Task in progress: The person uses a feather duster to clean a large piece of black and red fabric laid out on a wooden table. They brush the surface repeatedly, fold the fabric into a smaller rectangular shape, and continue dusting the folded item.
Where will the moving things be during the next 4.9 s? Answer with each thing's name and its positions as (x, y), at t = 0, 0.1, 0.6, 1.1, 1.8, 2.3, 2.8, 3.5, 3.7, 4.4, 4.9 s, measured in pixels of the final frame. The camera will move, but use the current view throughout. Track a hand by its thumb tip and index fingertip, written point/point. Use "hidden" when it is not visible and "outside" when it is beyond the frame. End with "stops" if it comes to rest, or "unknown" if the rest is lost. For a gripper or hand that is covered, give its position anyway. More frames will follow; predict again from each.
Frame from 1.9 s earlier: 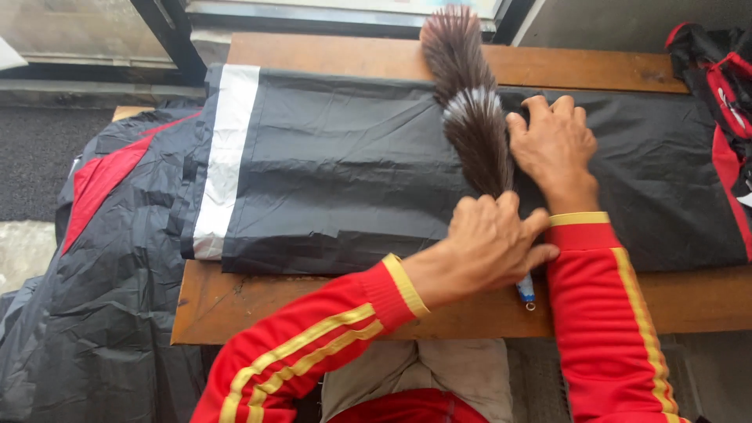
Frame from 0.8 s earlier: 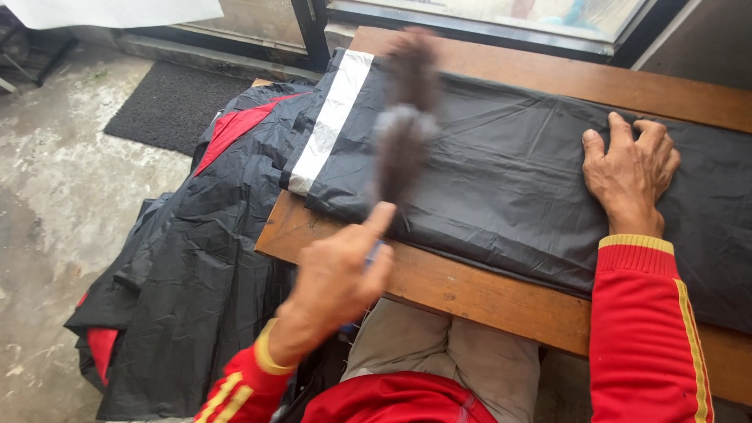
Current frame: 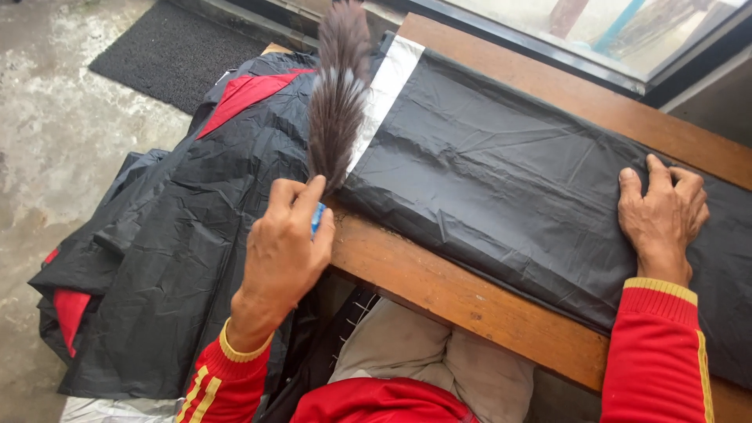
feather duster with blue handle: (334, 127) (369, 130) (364, 161) (542, 242) (461, 146) (487, 172) (384, 125) (437, 180) (354, 145) (417, 183) (488, 172)
left hand: (328, 215)/(321, 178) (359, 231)/(354, 191) (326, 243)/(329, 217) (480, 305)/(486, 292) (431, 224)/(438, 210) (437, 242)/(448, 209) (358, 196)/(351, 174) (384, 257)/(389, 231) (324, 225)/(321, 203) (363, 260)/(368, 240) (410, 264)/(428, 234)
right hand: (627, 173)/(650, 159) (627, 174)/(650, 160) (626, 174)/(649, 160) (629, 174)/(662, 164) (628, 173)/(651, 160) (612, 162)/(636, 142) (579, 169)/(595, 150) stops

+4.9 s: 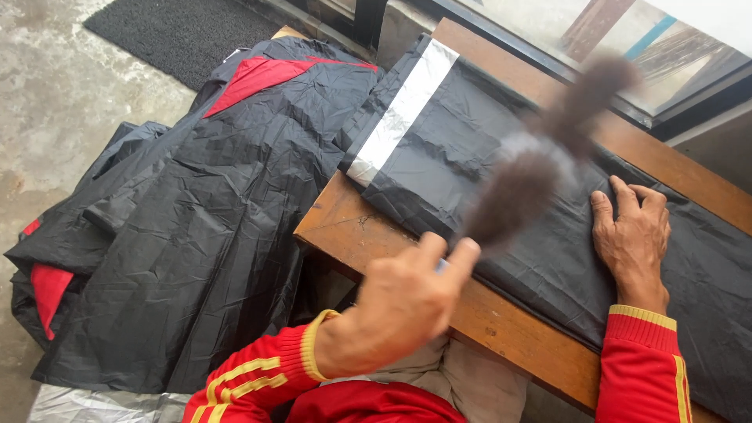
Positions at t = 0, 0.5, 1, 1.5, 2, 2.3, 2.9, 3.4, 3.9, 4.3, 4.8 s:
feather duster with blue handle: (517, 188) (459, 111) (663, 191) (468, 166) (638, 241) (501, 182) (568, 159) (709, 266) (613, 264) (711, 293) outside
left hand: (440, 275)/(465, 247) (435, 193)/(431, 164) (590, 122)/(583, 122) (459, 91)/(477, 68) (473, 86)/(480, 63) (470, 90)/(475, 71) (478, 89)/(482, 64) (480, 91)/(485, 65) (486, 92)/(489, 68) (560, 131)/(575, 88) (668, 239)/(662, 198)
right hand: (598, 196)/(614, 178) (600, 188)/(625, 164) (621, 229)/(625, 215) (458, 221)/(470, 183) (621, 288)/(630, 272) (509, 241)/(506, 199) (576, 215)/(569, 172) (705, 314)/(699, 284) (620, 332)/(616, 286) (699, 353)/(713, 312) outside

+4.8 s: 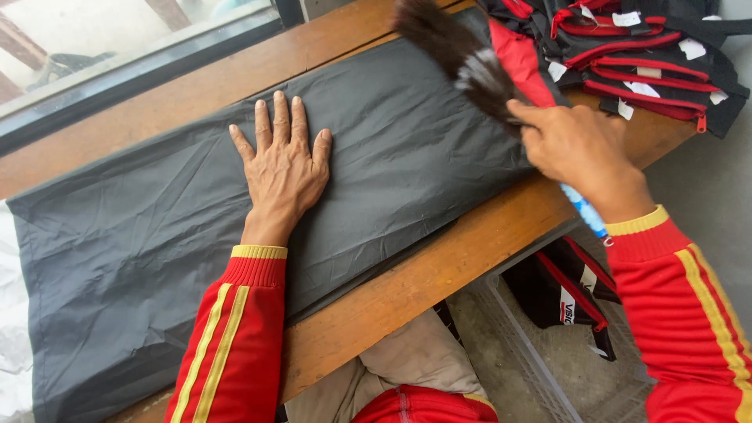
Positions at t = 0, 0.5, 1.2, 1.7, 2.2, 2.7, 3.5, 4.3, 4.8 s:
feather duster with blue handle: (496, 92) (438, 144) (534, 51) (388, 161) (370, 160) (366, 137) (360, 175) (360, 166) (342, 158)
black and red fabric with silver stripe: (317, 182) (317, 182) (317, 182) (295, 188) (289, 189) (285, 184) (244, 213) (245, 216) (237, 218)
left hand: (328, 132)/(297, 102) (326, 132)/(299, 105) (329, 304)/(335, 263) (248, 291)/(257, 302) (277, 313)/(247, 277) (190, 298)/(202, 285) (131, 386)/(131, 325) (148, 355)/(155, 348) (208, 360)/(171, 310)
right hand: (532, 128)/(509, 111) (489, 183)/(459, 154) (559, 94)/(537, 68) (440, 233)/(426, 192) (453, 198)/(410, 185) (453, 183)/(411, 170) (395, 251)/(400, 192) (444, 205)/(408, 188) (404, 162)/(418, 190)

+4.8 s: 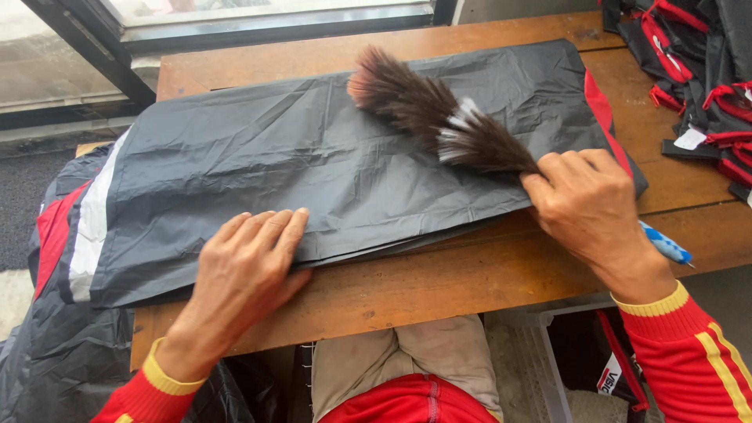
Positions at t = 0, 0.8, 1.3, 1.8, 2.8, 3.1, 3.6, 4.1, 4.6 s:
feather duster with blue handle: (484, 142) (496, 138) (563, 112) (617, 16) (547, 128) (569, 83) (542, 126) (566, 132) (685, 169)
black and red fabric with silver stripe: (358, 165) (336, 171) (356, 172) (369, 198) (356, 178) (363, 176) stops
left hand: (305, 270)/(302, 214) (233, 247)/(261, 219) (164, 258)/(172, 236) outside (152, 241)/(184, 189) (323, 252)/(326, 188) (385, 240)/(373, 210) (538, 216)/(543, 143) (541, 207)/(562, 159)
right hand: (543, 164)/(544, 194) (559, 195)/(524, 173) (590, 170)/(584, 166) (707, 129)/(698, 109) (548, 215)/(572, 158) (537, 170)/(556, 124) (505, 173)/(529, 150) (567, 183)/(575, 136) (677, 206)/(669, 176)

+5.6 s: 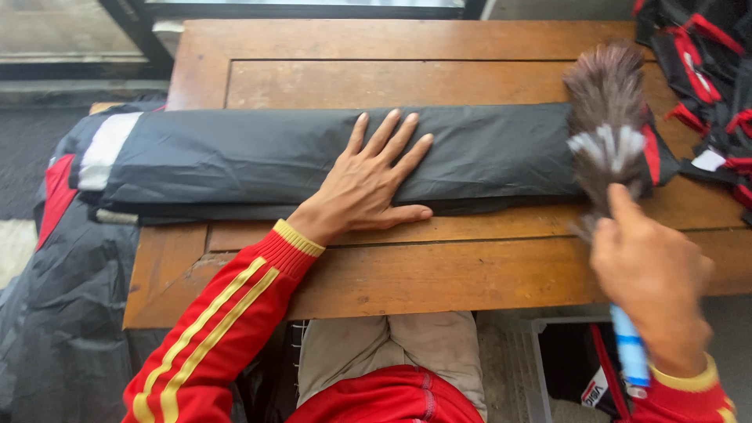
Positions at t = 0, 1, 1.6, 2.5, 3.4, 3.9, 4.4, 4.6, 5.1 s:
feather duster with blue handle: (611, 182) (487, 171) (285, 188) (372, 172) (271, 178) (301, 164) (388, 195) (391, 181) (520, 185)
black and red fabric with silver stripe: (370, 159) (370, 159) (360, 159) (428, 158) (422, 161) stops
left hand: (433, 216)/(436, 138) (388, 231)/(407, 170) (293, 224)/(273, 191) (205, 102)/(167, 88) (188, 127)/(176, 97) (189, 125)/(178, 96) (183, 124)/(179, 84) (314, 134)/(305, 81) (424, 217)/(415, 147)
right hand: (600, 231)/(604, 201) (521, 221)/(519, 175) (321, 237)/(296, 199) (381, 220)/(385, 179) (290, 212)/(285, 176) (311, 207)/(308, 174) (399, 232)/(395, 195) (400, 226)/(402, 180) (518, 221)/(519, 185)

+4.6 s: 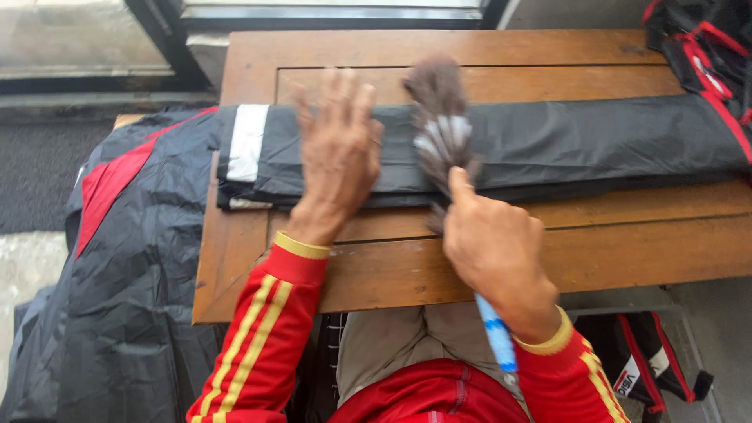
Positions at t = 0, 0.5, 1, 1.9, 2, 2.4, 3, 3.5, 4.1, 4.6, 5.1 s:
feather duster with blue handle: (451, 174) (561, 174) (577, 179) outside outside (728, 125) (720, 150) stops
left hand: (370, 134)/(365, 85) (476, 208)/(462, 144) (485, 204)/(501, 171) (490, 206)/(514, 184) (488, 202)/(522, 186) (541, 186)/(516, 179) (568, 200)/(561, 137) (582, 203)/(556, 136) (615, 194)/(557, 137) (610, 160)/(572, 108) (484, 167)/(433, 114)
right hand: (459, 216)/(455, 174) (569, 207)/(563, 176) (601, 217)/(586, 183) outside (742, 168)/outside (702, 123)/(708, 100) (512, 150)/(521, 109) (614, 132)/(634, 105) (629, 130)/(657, 108) (622, 129)/(652, 107) (621, 132)/(652, 112)

